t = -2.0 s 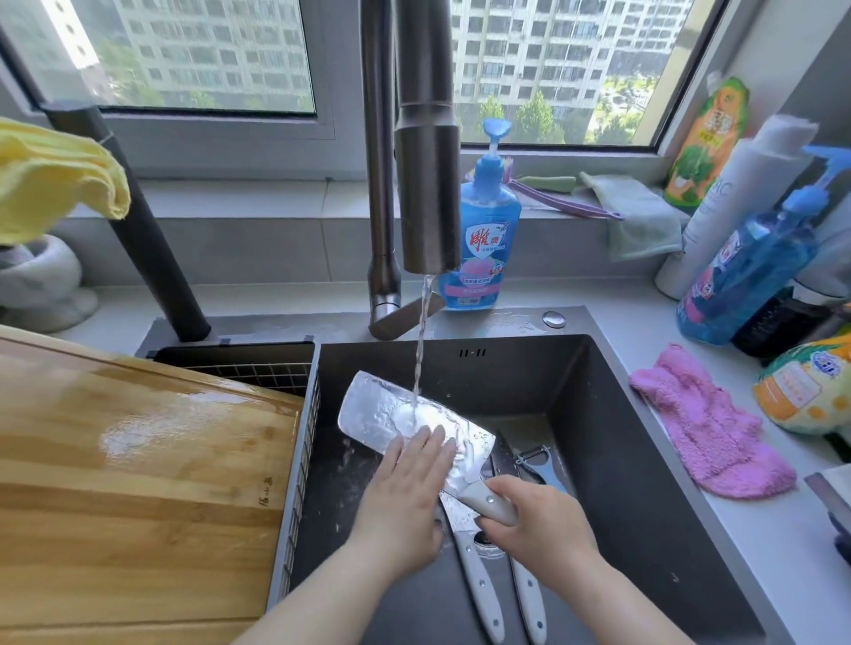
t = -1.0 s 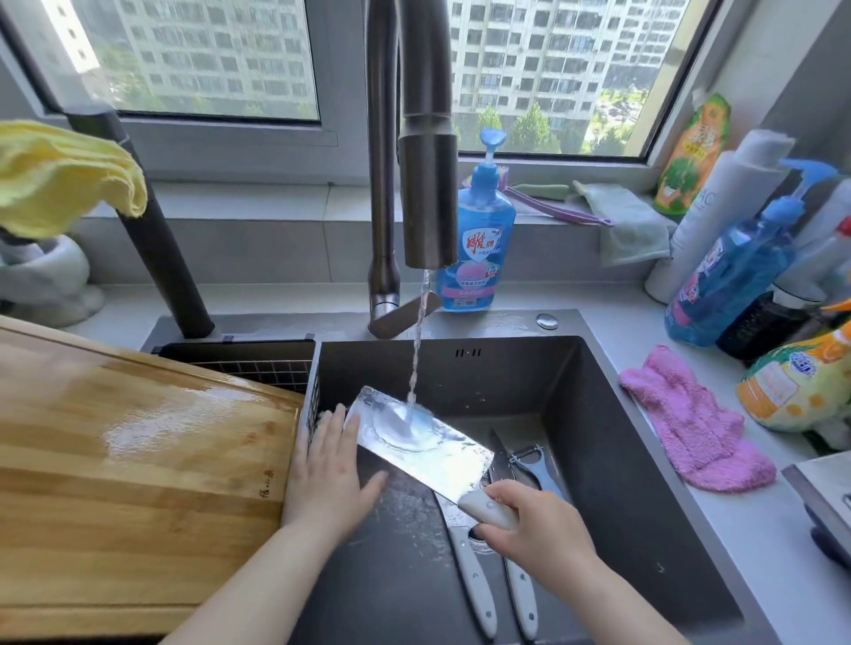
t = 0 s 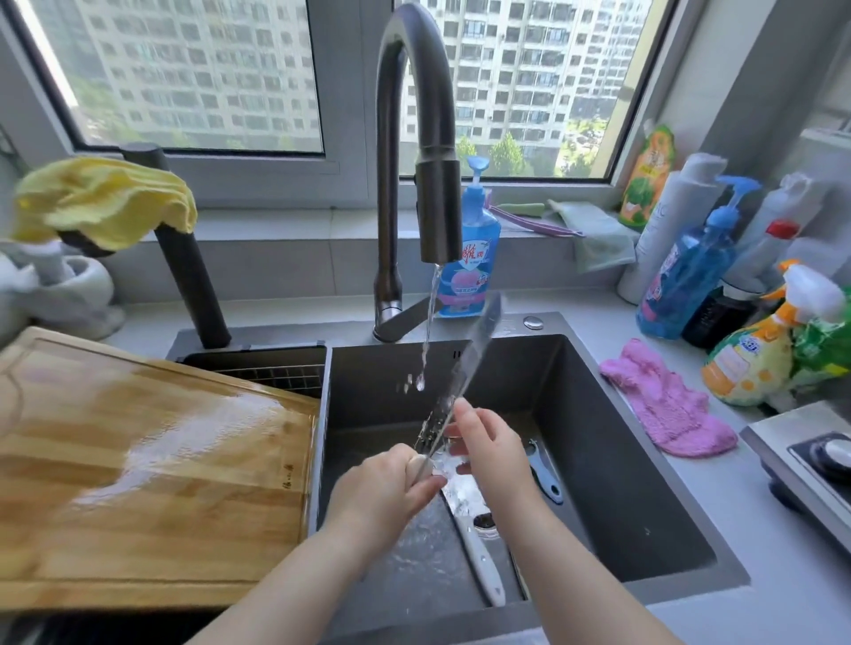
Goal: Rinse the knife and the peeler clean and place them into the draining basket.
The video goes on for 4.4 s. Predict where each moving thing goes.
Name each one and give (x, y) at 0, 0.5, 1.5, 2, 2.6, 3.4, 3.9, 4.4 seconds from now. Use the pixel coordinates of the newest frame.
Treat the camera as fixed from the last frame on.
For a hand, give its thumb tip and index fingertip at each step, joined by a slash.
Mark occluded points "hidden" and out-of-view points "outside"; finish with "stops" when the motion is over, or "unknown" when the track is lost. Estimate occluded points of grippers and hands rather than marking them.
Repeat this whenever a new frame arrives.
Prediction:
large white-handled cleaver: (449, 396) (431, 416) (426, 408) (414, 412) (416, 419) (407, 423) (357, 436) (273, 453)
left hand: (444, 459)/(419, 472) (394, 457)/(369, 454) (387, 439)/(371, 432) (385, 439)/(370, 431) (390, 444)/(375, 445) (378, 454)/(365, 439) (327, 474)/(312, 462) (240, 537)/(224, 567)
right hand: (449, 401)/(438, 425) (464, 405)/(456, 413) (399, 493)/(392, 419) (432, 479)/(428, 405) (432, 437)/(423, 376) (439, 521)/(425, 438) (417, 428)/(419, 430) (295, 458)/(285, 451)

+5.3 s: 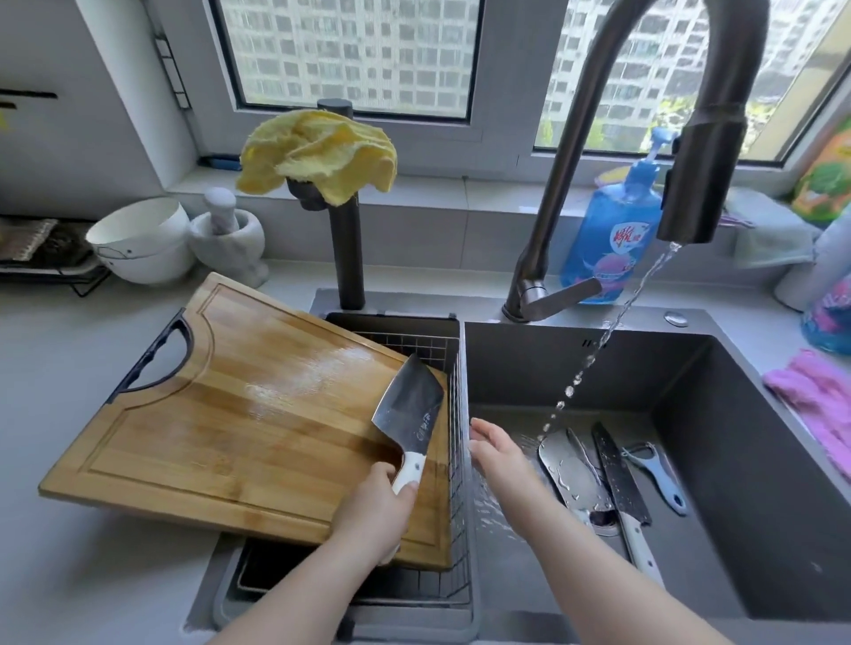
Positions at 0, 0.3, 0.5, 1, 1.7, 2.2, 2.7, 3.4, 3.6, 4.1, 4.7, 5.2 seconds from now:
large white-handled cleaver: (408, 426) (421, 436) (426, 440) (444, 441) (484, 413) stops
curved white-handled cleaver: (576, 481) (576, 481) (576, 481) (576, 481) (576, 481) (576, 481) (607, 477) (606, 454) (630, 426) (641, 394) (628, 382) (628, 390)
left hand: (410, 470)/(394, 456) (436, 493)/(415, 491) (447, 503)/(424, 494) (453, 504)/(443, 493) (490, 428)/(478, 403) (493, 488)/(473, 437) (493, 454)/(477, 402) (492, 439)/(482, 390) (491, 448)/(493, 394) (562, 437)/(560, 368) (582, 475)/(588, 420) (538, 419)/(543, 351)
right hand: (465, 447)/(466, 421) (472, 451)/(464, 422) (487, 466)/(476, 431) (505, 519)/(472, 494) (605, 494)/(590, 491) (581, 524)/(595, 524) (605, 536)/(606, 532) (600, 512)/(596, 498) (607, 484)/(613, 475) (623, 448)/(616, 427) (618, 449)/(608, 427) (615, 450)/(603, 424)

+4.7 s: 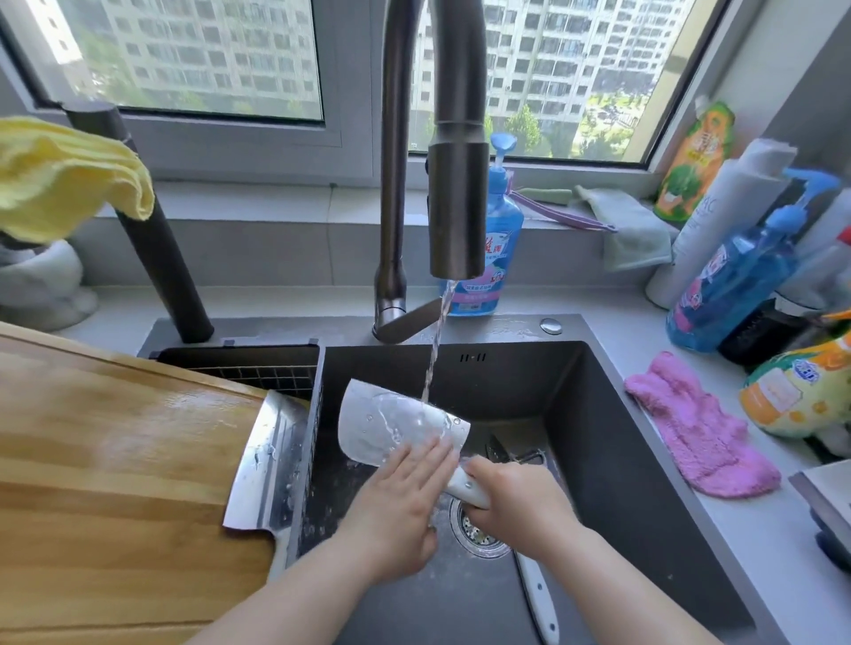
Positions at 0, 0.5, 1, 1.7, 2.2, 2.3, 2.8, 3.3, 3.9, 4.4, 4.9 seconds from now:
curved white-handled cleaver: (418, 436) (422, 444) (434, 447) (445, 450) (445, 462) (446, 467) (456, 445) (427, 456) (385, 440) (419, 441) (433, 447)
left hand: (425, 519)/(443, 451) (381, 459)/(385, 382) (450, 539)/(461, 471) (432, 554)/(451, 486) (409, 494)/(412, 426) (398, 478)/(384, 413) (466, 544)/(465, 573) (392, 549)/(388, 544) (319, 503)/(308, 501) (347, 493)/(346, 485) (367, 499)/(367, 485)
right hand: (465, 485)/(461, 458) (463, 485)/(457, 454) (474, 510)/(479, 516) (478, 515)/(479, 507) (478, 512)/(479, 488) (475, 519)/(476, 486) (452, 473)/(440, 478) (419, 488)/(406, 504) (433, 455)/(448, 386) (406, 476)/(385, 422) (419, 515)/(395, 447)

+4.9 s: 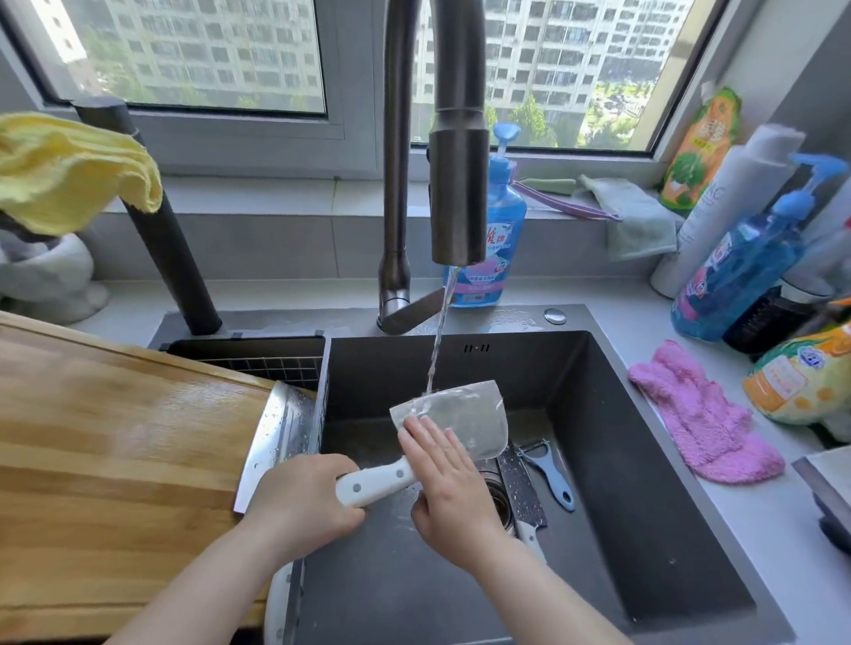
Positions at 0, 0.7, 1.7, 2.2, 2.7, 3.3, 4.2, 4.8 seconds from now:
curved white-handled cleaver: (436, 432) (422, 435) (428, 451) (417, 460) (318, 469) (251, 456) (284, 455) (278, 454)
left hand: (373, 483)/(372, 471) (362, 486)/(361, 464) (370, 498)/(367, 478) (364, 510)/(351, 485) (279, 548)/(249, 582) (242, 515)/(230, 535) (290, 514)/(271, 519) (353, 461)/(340, 415)
right hand: (424, 500)/(399, 434) (420, 522)/(405, 451) (429, 517)/(406, 448) (455, 462)/(455, 448) (373, 436)/(362, 428) (323, 466)/(293, 485) (326, 491)/(305, 508) (498, 511)/(492, 512)

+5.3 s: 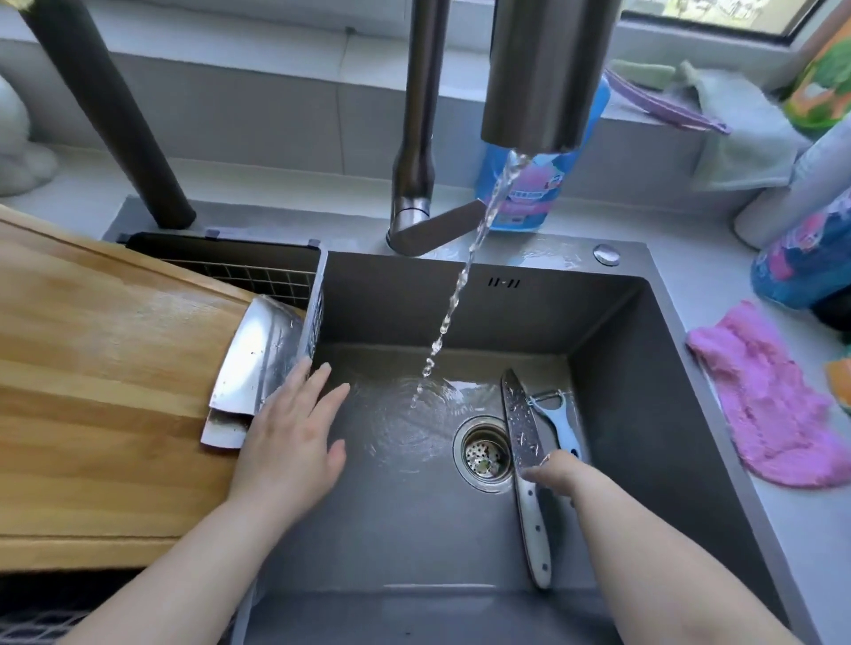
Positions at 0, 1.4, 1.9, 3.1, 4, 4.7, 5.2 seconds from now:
narrow white-handled knife: (527, 465) (460, 383) (462, 380) (475, 389) (499, 415) (443, 401) (415, 369)
left hand: (344, 428)/(345, 370) (441, 520)/(461, 414) (460, 472)/(470, 387) (407, 372)/(404, 287) (422, 418)/(412, 383) (383, 454)/(381, 435) (347, 424)/(349, 410)
right hand: (519, 473)/(535, 487) (501, 440)/(519, 434) (507, 430)/(525, 414) (504, 436)/(533, 441) (489, 458)/(493, 455) (479, 423)/(512, 367) (407, 487)/(401, 378)

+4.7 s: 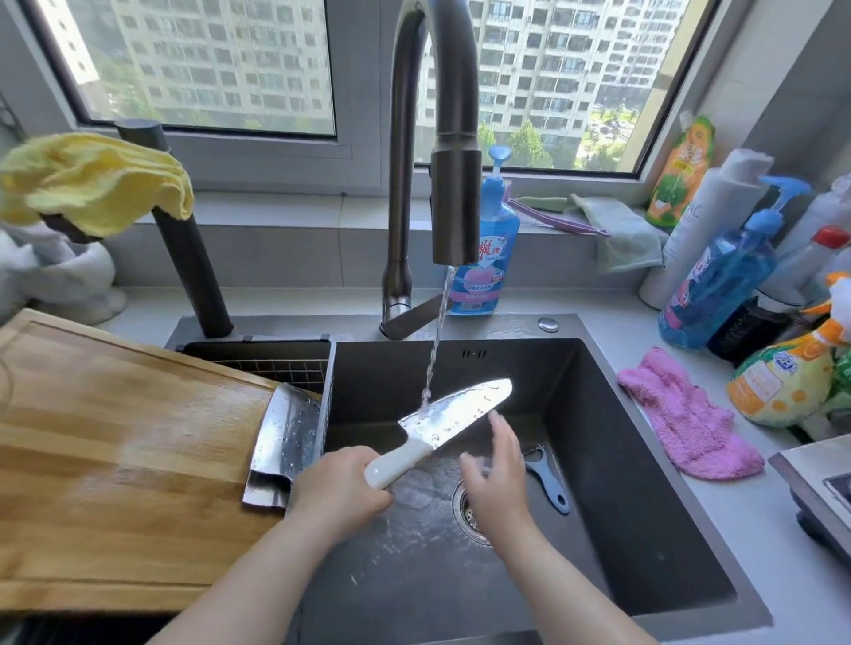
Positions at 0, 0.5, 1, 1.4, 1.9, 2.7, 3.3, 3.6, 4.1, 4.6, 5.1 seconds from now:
narrow white-handled knife: (432, 426) (411, 411) (420, 431) (420, 437) (415, 438) (278, 439) (271, 461) (285, 464) (296, 463) (289, 441) (289, 441)
left hand: (393, 476)/(391, 460) (364, 458)/(364, 449) (377, 467)/(378, 452) (381, 474)/(383, 452) (383, 478)/(382, 458) (260, 505)/(241, 493) (254, 525)/(234, 505) (267, 519)/(259, 491) (306, 506)/(275, 476) (360, 422)/(344, 383) (364, 431)/(355, 384)
right hand: (462, 447)/(481, 404) (414, 517)/(400, 428) (457, 436)/(464, 372) (462, 459)/(470, 394) (450, 527)/(438, 437) (363, 458)/(380, 418) (282, 526)/(302, 451) (300, 499)/(306, 451) (306, 518)/(313, 480) (502, 492)/(499, 485) (538, 485)/(549, 458)

